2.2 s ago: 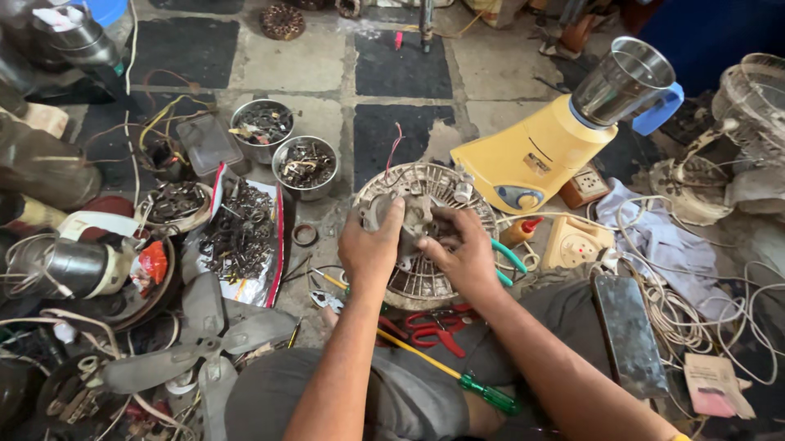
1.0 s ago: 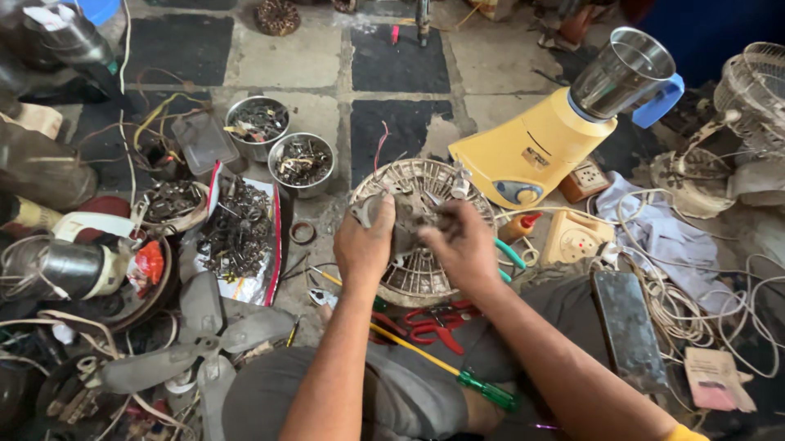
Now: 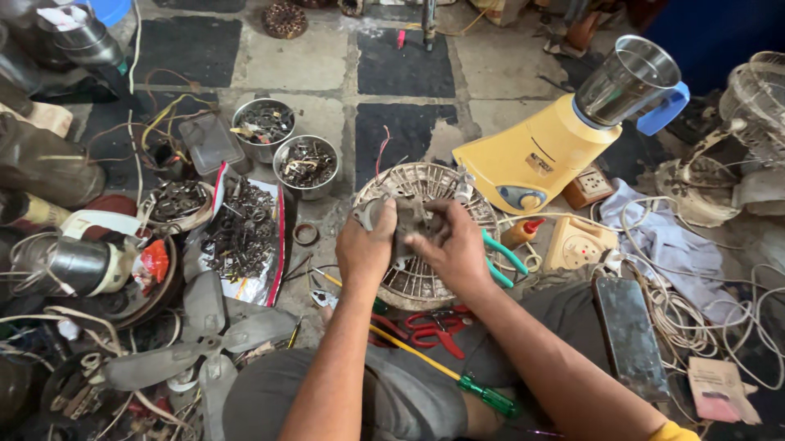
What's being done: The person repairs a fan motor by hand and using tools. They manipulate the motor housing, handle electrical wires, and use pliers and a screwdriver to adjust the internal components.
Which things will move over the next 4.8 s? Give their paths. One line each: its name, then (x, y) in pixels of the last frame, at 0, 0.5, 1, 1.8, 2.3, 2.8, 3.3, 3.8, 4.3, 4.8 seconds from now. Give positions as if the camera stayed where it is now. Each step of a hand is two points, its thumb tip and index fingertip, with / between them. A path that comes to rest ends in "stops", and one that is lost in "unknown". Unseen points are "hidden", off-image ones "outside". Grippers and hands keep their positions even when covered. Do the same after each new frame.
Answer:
left hand: (391, 203)/(379, 205) (391, 202)/(379, 205) (388, 200)/(379, 199) (391, 208)/(379, 211) (406, 214)/(398, 208) (411, 217)/(381, 203) (408, 215)/(389, 206) stops
right hand: (414, 243)/(431, 214) (417, 238)/(436, 231) (428, 220)/(435, 217) outside/(642, 417) (516, 317)/(524, 295) (445, 240)/(453, 236) (442, 234)/(446, 223) (442, 235)/(446, 222) (444, 243)/(446, 225) (450, 234)/(454, 222)

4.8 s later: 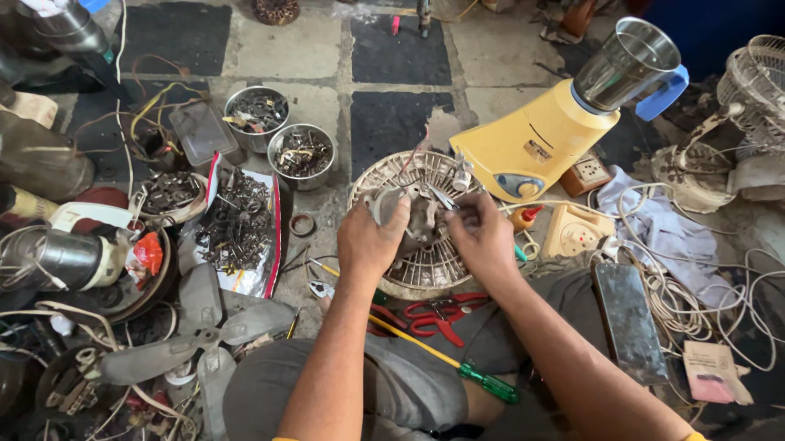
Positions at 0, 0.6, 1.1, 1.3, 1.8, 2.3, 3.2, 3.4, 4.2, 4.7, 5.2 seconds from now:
grey metal fan motor: (408, 214) (407, 218) (412, 224) (411, 220) (410, 219) (411, 221) (413, 215) (417, 217) (413, 220) (404, 197) (409, 202)
left hand: (408, 203)/(388, 196) (409, 204)/(387, 196) (418, 212)/(389, 198) (417, 210)/(392, 197) (417, 210)/(388, 190) (416, 209)/(391, 192) (415, 207)/(392, 191) (418, 207)/(397, 193) (397, 195)/(391, 193) (410, 201)/(379, 173) (404, 194)/(381, 172)
right hand: (449, 222)/(453, 210) (445, 233)/(444, 220) (435, 199)/(434, 188) (436, 202)/(439, 191) (433, 200)/(438, 190) (446, 205)/(442, 191) (446, 197)/(441, 188) (447, 199)/(443, 184) (443, 197)/(446, 193) (433, 184)/(436, 183) (435, 179)/(443, 177)

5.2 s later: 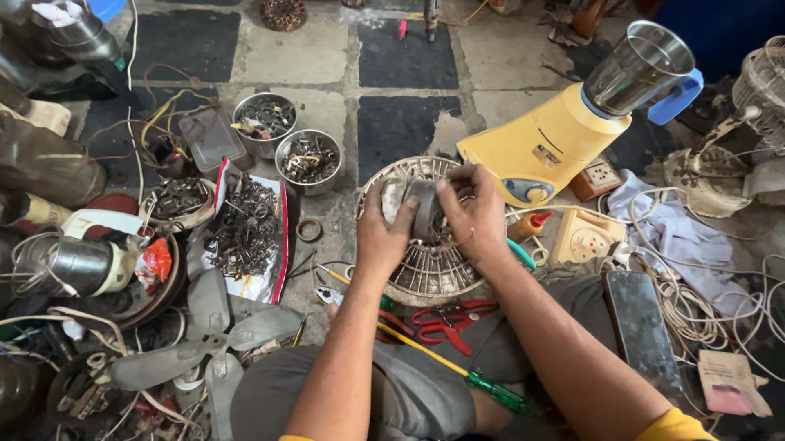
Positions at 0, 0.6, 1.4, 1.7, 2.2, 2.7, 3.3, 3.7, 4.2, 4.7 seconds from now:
right hand: (443, 185)/(451, 184) (448, 191)/(452, 186) (447, 202)/(455, 194) (459, 203)/(462, 196) (467, 190)/(468, 190) (457, 233)/(467, 243) (453, 233)/(453, 230) stops

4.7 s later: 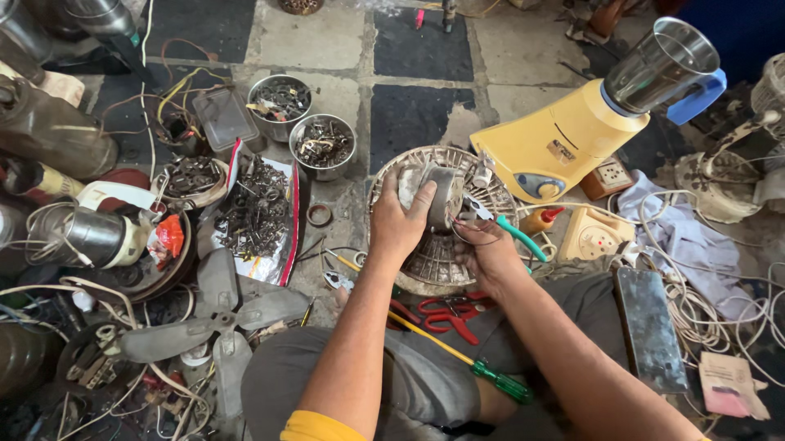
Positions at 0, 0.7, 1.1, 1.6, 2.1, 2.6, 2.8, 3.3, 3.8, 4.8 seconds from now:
left hand: (431, 185)/(401, 163) (430, 185)/(403, 163) (431, 185)/(400, 162) (431, 184)/(400, 161) (429, 183)/(399, 161) (426, 168)/(399, 155) (437, 174)/(399, 160) (446, 173)/(402, 156) (436, 180)/(398, 163) (351, 148)/(351, 161)
right hand: (462, 221)/(459, 222) (460, 217)/(457, 218) (463, 215)/(459, 227) (459, 228)/(463, 219) (479, 209)/(472, 230) (469, 290)/(463, 293) (377, 294)/(385, 284) (319, 278)/(320, 272) (511, 218)/(502, 211) (462, 180)/(465, 167)

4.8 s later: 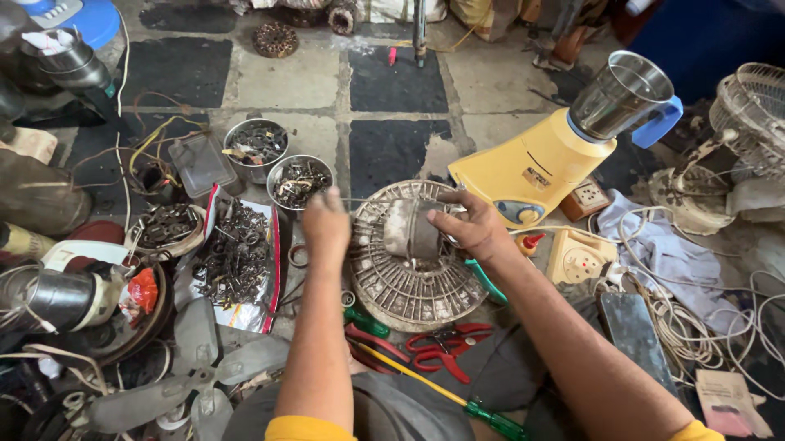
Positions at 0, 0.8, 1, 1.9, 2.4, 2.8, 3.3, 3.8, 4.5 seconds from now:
thin pale wire sleeve: (374, 201) (428, 200) (433, 196) (430, 198) (430, 196) hidden hidden hidden hidden
left hand: (330, 188)/(330, 200) (395, 204)/(401, 189) (399, 210)/(410, 195) (391, 210)/(405, 198) (385, 209)/(397, 193) (376, 211)/(394, 193) (252, 285)/(251, 284) (362, 234)/(351, 224) (384, 227)/(365, 217)
right hand: (437, 217)/(441, 203) (479, 189)/(469, 181) (473, 190)/(470, 179) (464, 198)/(466, 186) (457, 193)/(453, 178) (471, 173)/(465, 165) (465, 269)/(462, 253) (451, 274)/(451, 255) (465, 265)/(476, 241)

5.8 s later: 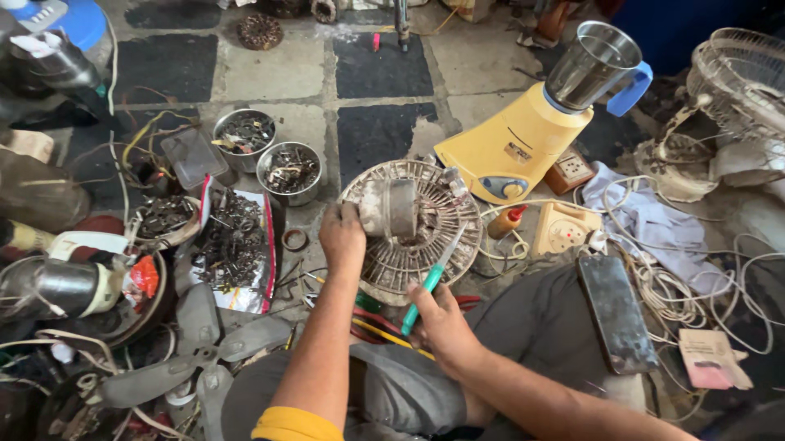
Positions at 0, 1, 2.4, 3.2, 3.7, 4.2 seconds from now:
thin pale wire sleeve: hidden hidden (360, 197) (334, 197) hidden hidden
black smartphone: (616, 312) (616, 312) (616, 312) (616, 312) (616, 312) (617, 283)
left hand: (346, 204)/(351, 210) (362, 216)/(360, 210) (324, 186)/(323, 179) (305, 185)/(304, 180) (254, 271)/(250, 267) (297, 237)/(282, 235)
right hand: (408, 288)/(409, 299) (522, 234)/(518, 217) (395, 204)/(393, 190) (375, 189)/(366, 176) (574, 195)/(581, 174) (582, 320)/(641, 277)

